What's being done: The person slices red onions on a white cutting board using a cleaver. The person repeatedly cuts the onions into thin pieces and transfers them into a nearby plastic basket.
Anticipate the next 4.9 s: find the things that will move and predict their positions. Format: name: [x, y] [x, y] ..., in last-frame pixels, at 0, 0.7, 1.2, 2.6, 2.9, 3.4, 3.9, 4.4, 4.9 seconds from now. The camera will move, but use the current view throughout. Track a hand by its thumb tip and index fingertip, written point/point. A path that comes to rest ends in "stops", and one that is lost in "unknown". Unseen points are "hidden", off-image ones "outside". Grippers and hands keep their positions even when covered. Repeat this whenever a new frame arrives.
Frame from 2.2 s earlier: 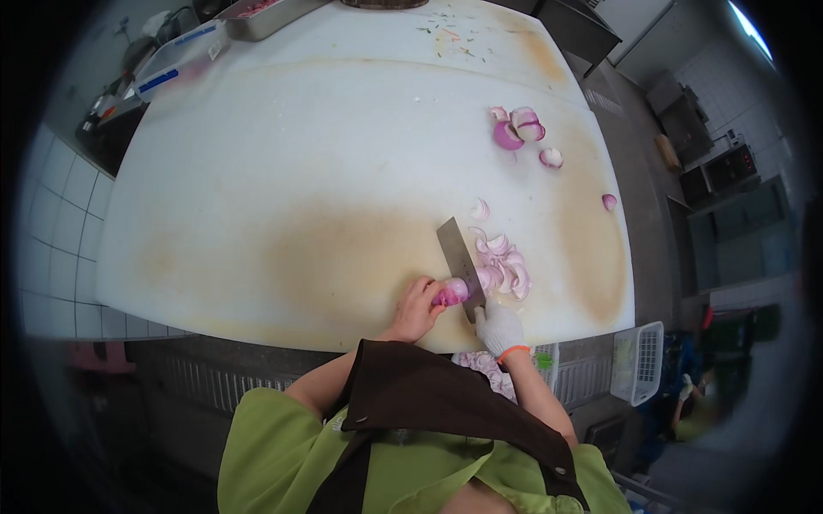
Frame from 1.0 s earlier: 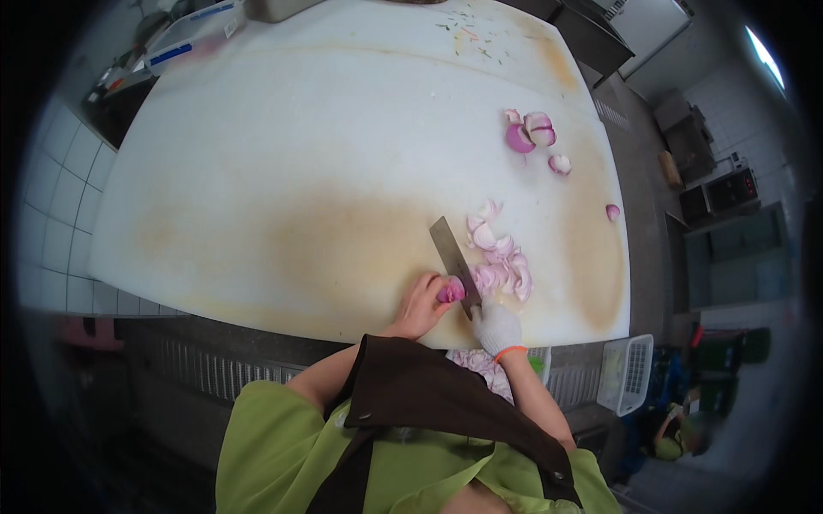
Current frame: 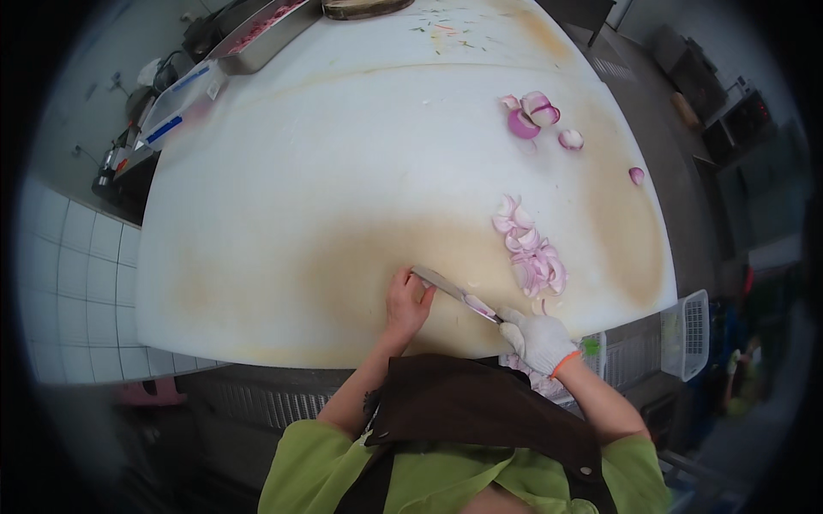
steel cleaver: [460, 297] [444, 293] [491, 268] [490, 256] [489, 258] [483, 262] [474, 269] [466, 269] [482, 244]
red onion chunk: [423, 281] [433, 276] [433, 276] [480, 296] [480, 294] [478, 297] [478, 297] [478, 297] hidden
purple onion end piece: hidden [421, 286] hidden [348, 243] stops
left hand: [433, 287]/[429, 276] [424, 291]/[419, 282] [406, 242]/[407, 234] [481, 303]/[477, 291] [481, 303]/[476, 292] [472, 297]/[470, 294] stops
right hand: [505, 328]/[504, 311] [487, 318]/[485, 313] [513, 309]/[513, 303] [512, 309]/[519, 312] [511, 309]/[520, 311] [508, 313]/[518, 314] [503, 312]/[516, 311] [496, 311]/[508, 312] [504, 301]/[513, 296]

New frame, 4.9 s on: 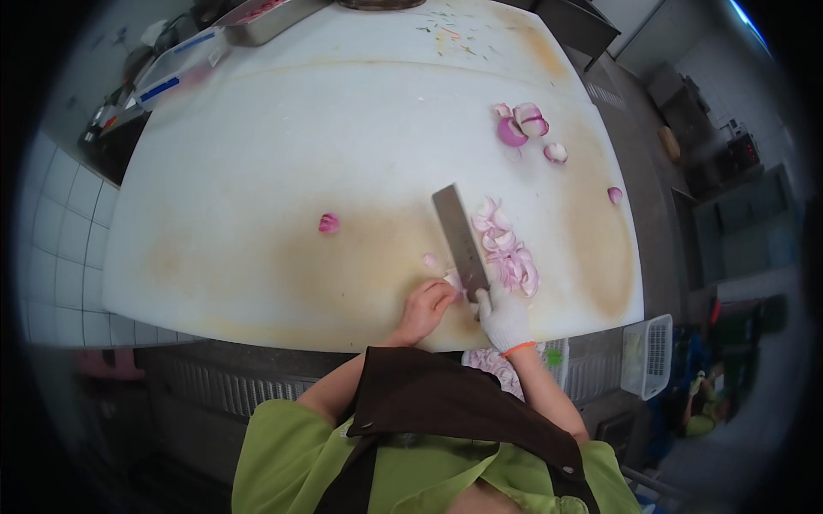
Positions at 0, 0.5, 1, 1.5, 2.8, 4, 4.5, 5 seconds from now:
steel cleaver: [460, 240] [465, 280] [529, 343] [535, 394] [561, 417] [533, 307] [520, 285] [492, 262]
pile of pink onion slices: [509, 256] [507, 257] [564, 329] [558, 374] hidden hidden hidden hidden
peeled red onion: [530, 121] [530, 121] [530, 121] [530, 121] [530, 121] [513, 192] [457, 274] [465, 270]
left hand: [443, 289]/[442, 288] [471, 213]/[473, 196] [574, 301]/[573, 308] [579, 369]/[584, 361] [540, 348]/[552, 320] [507, 217]/[510, 173] [451, 300]/[449, 262] [455, 294]/[457, 260]
right hand: [477, 297]/[486, 294] [475, 321]/[481, 326] [518, 377]/[517, 383] [522, 421]/[529, 420] [537, 450]/[548, 447] [527, 357]/[534, 353] [528, 337]/[531, 335] [511, 316]/[514, 312]

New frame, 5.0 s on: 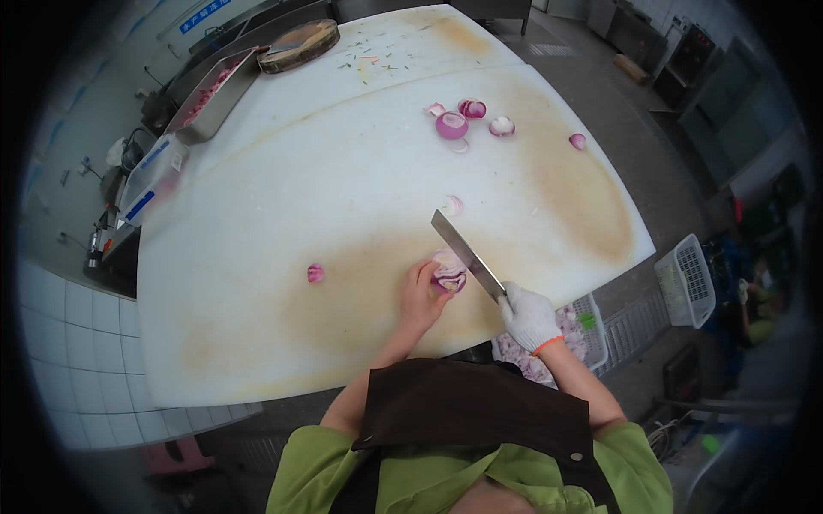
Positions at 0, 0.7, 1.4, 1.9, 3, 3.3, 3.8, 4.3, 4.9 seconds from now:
steel cleaver: [467, 254] [448, 274] [441, 264] [505, 252] [328, 344] [329, 341] [342, 291] [475, 262] [525, 276]
peeled red onion: [447, 271] [447, 266] [453, 261] [475, 260] [337, 304] [327, 315] [316, 341] [406, 281] [485, 271]
white and purple onion half: hidden hidden [417, 280] [390, 256] stops
small onion root scrap: hidden hidden hidden hidden hidden [342, 307] [341, 265] stops
left hand: [448, 296]/[437, 265] [445, 290]/[431, 272] [434, 279]/[408, 259] [470, 272]/[483, 235] [322, 336]/[335, 317] [339, 336]/[332, 316] [298, 346]/[313, 324] [409, 288]/[402, 256] [482, 286]/[480, 250]
right hand: [503, 299]/[507, 294] [495, 307]/[503, 304] [486, 297]/[493, 294] [523, 293]/[532, 297] [387, 320]/[363, 306] [382, 318]/[364, 305] [398, 289]/[398, 286] [496, 309]/[497, 306] [533, 323]/[535, 319]

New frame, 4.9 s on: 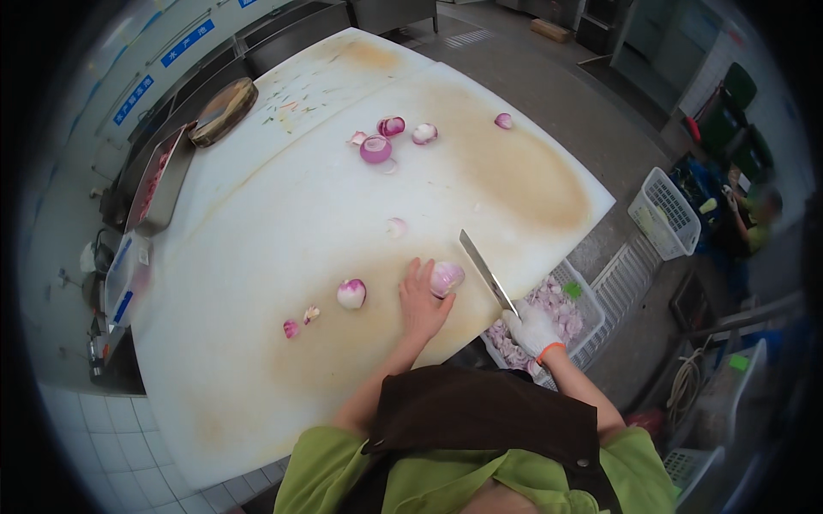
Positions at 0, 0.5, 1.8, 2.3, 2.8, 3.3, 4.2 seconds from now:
steel cleaver: [486, 271] [485, 264] [465, 264] [460, 265] [455, 249] [447, 252] [440, 250]
left hand: [448, 294]/[432, 261] [447, 292]/[443, 268] [456, 288]/[450, 266] [457, 290]/[448, 270] [457, 291]/[446, 272] [453, 292]/[443, 276] [452, 292]/[442, 279]
right hand: [507, 314]/[510, 308] [510, 303]/[516, 304] [493, 289]/[505, 291] [486, 291]/[498, 293] [481, 291]/[493, 292] [478, 290]/[491, 290] [475, 292]/[487, 290]

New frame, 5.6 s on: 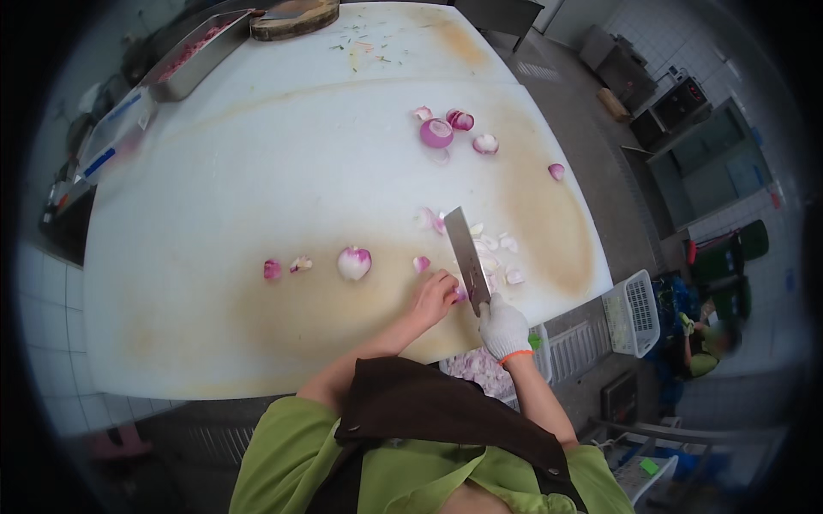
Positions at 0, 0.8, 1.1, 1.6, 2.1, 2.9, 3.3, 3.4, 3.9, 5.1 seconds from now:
steel cleaver: [467, 258] [474, 257] [463, 269] [463, 268] [447, 261] [461, 291] [492, 293] [486, 283] [464, 262] [517, 354]
pile of pale onion slices: [495, 257] [495, 257] [495, 257] [495, 257] [495, 257] [497, 261] [509, 268] [509, 268] [509, 268] [540, 334]
left hand: [455, 295]/[454, 288] [457, 293]/[460, 287] [454, 296]/[455, 293] [424, 277]/[426, 265] [408, 286]/[412, 280] [455, 227]/[459, 219] [439, 250]/[444, 242] [436, 259]/[439, 251] [435, 250]/[430, 243] [556, 309]/[558, 316]
right hand: [479, 309]/[489, 312] [487, 303]/[497, 308] [480, 306]/[489, 310] [478, 307]/[487, 312] [464, 308]/[473, 311] [467, 333]/[473, 338] [494, 337]/[498, 342] [491, 330]/[494, 333] [479, 307]/[479, 308] [506, 387]/[507, 393]

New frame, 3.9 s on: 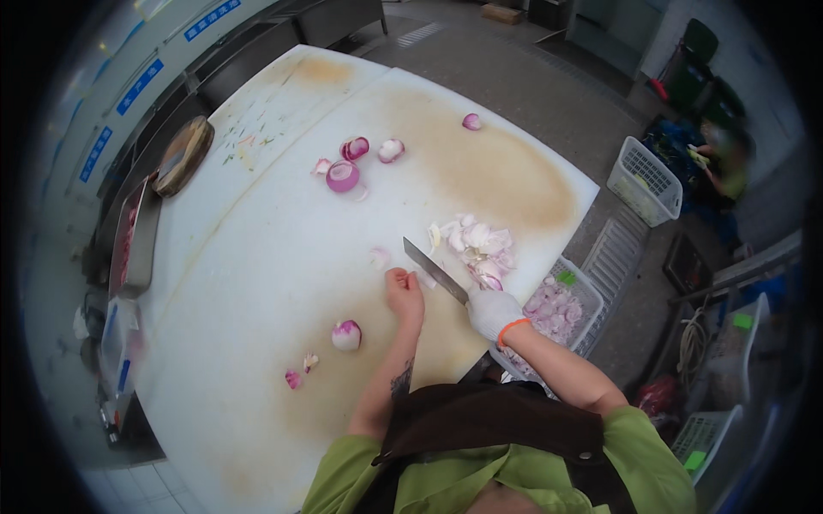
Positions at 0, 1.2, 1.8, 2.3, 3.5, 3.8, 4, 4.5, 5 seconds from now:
steel cleaver: [436, 271] [541, 315] [543, 341] [603, 362] [502, 302] [504, 292] [490, 280] [454, 276] [453, 265]
white and purple onion half: [346, 335] [346, 335] [346, 335] [346, 335] [348, 332] [401, 313] [442, 304] stops
pile of pale onion slices: [478, 247] [555, 279] [568, 300] [568, 300] hidden hidden hidden hidden hidden
left hand: [409, 274]/[401, 271] [551, 250]/[560, 253] [557, 393]/[584, 359] [546, 361]/[556, 327] [361, 340]/[348, 323] [411, 326]/[388, 304] [455, 316]/[430, 295] [444, 318]/[437, 305] [446, 318]/[440, 304]
right hand: [474, 302]/[477, 301] [548, 352]/[555, 354] [584, 384]/[583, 375] [615, 405]/[618, 395] [545, 338]/[547, 326] [534, 328]/[542, 324] [523, 317]/[530, 315] [489, 305]/[501, 304] [485, 306]/[498, 304]

